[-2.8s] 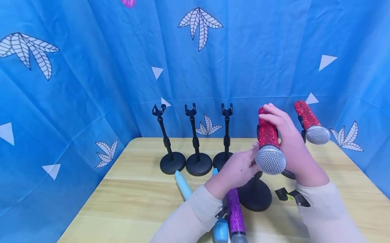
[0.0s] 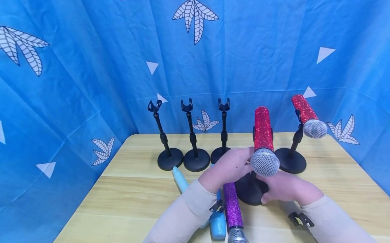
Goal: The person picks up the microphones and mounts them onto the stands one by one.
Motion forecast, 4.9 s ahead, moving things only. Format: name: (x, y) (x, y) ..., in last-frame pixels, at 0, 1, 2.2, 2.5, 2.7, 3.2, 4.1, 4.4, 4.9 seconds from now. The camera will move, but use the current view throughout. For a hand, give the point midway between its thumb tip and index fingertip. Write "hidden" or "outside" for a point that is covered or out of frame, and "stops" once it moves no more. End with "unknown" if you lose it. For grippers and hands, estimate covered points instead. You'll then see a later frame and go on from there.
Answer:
red glitter microphone: (264, 140) (261, 149) (261, 150) (262, 150) (262, 150) (262, 149) (262, 147) (263, 137) (267, 122)
black microphone stand: (252, 178) (251, 180) (250, 180) (250, 180) (250, 181) (251, 182) (253, 178) (254, 165) (258, 148)
left hand: (257, 163) (254, 162) (256, 163) (256, 162) (256, 163) (251, 170) (246, 200) (247, 190) (252, 172)
right hand: (256, 190) (259, 191) (259, 187) (259, 188) (259, 188) (258, 189) (254, 201) (255, 191) (259, 173)

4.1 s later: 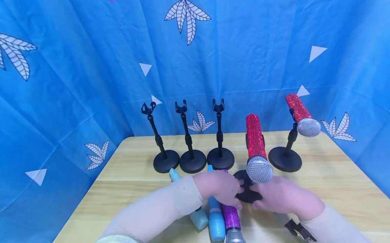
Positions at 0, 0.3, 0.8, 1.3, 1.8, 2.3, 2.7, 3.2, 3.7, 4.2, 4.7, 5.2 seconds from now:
red glitter microphone: (257, 147) (258, 137) (262, 122) stops
black microphone stand: (249, 179) (249, 166) (254, 148) (256, 146) stops
purple glitter microphone: (231, 215) (231, 215) (231, 215) (231, 215) (231, 215) (231, 215) (231, 215) (234, 207) (245, 189) (249, 170) (248, 159) (241, 151)
black microphone stand: (219, 136) (219, 136) (219, 136) (219, 136) (219, 136) (219, 136) (219, 136) (219, 136) (219, 136) (220, 137) (223, 145) (222, 155)
left hand: (242, 201) (244, 190) (248, 172) (250, 170) (249, 169) (227, 167) (208, 161) (206, 150) (216, 127) (221, 127) (224, 135) (224, 147)
right hand: (251, 201) (251, 191) (255, 174) (257, 171) (256, 172) (247, 178) (229, 194) (230, 198) (241, 185) (241, 171) (238, 163) (230, 147)

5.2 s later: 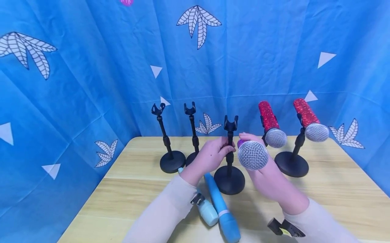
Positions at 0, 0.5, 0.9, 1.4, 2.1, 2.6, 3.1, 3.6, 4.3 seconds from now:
purple glitter microphone: (250, 152) (250, 120) (242, 110) (235, 107) (233, 108) (231, 110) (229, 125) (231, 132) (229, 131)
right hand: (238, 149) (235, 116) (227, 109) (223, 113) (219, 120) (220, 123) (217, 125) (217, 125) (219, 129)

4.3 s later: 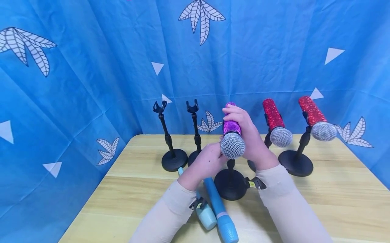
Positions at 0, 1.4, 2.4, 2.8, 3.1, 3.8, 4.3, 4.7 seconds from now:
purple glitter microphone: (232, 130) (231, 129) (231, 129) (233, 128) (232, 129) (233, 132) (233, 134) (233, 139)
black microphone stand: (231, 163) (230, 163) (229, 167) (229, 168) (229, 169) (230, 167) (230, 168) (230, 172)
right hand: (222, 128) (235, 136) (235, 186) stops

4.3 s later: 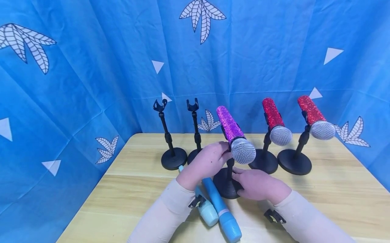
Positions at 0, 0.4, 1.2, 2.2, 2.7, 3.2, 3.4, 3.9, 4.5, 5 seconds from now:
purple glitter microphone: (233, 133) (233, 137) (231, 140) stops
black microphone stand: (230, 167) (230, 171) (229, 175) stops
left hand: (230, 155) (230, 153) (233, 153) (228, 152) (230, 154) (229, 155) (231, 155) (230, 155) (230, 157) (223, 184)

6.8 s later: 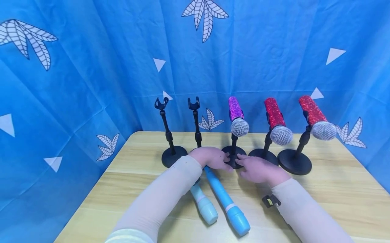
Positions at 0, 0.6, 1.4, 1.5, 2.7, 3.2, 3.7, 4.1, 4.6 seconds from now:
bright blue microphone: (226, 201) (226, 201) (228, 206) (228, 207) (228, 158) (233, 148) (227, 114) (217, 101) (201, 101)
black microphone stand: (198, 136) (198, 136) (198, 136) (198, 136) (203, 142) (208, 153) (208, 157) stops
left hand: (230, 165) (222, 160) (180, 130) (181, 129) (201, 129) (206, 141) (208, 145) stops
right hand: (236, 167) (233, 169) (222, 193) (224, 194) (220, 157) (222, 148) (218, 118) (207, 103) (197, 106)

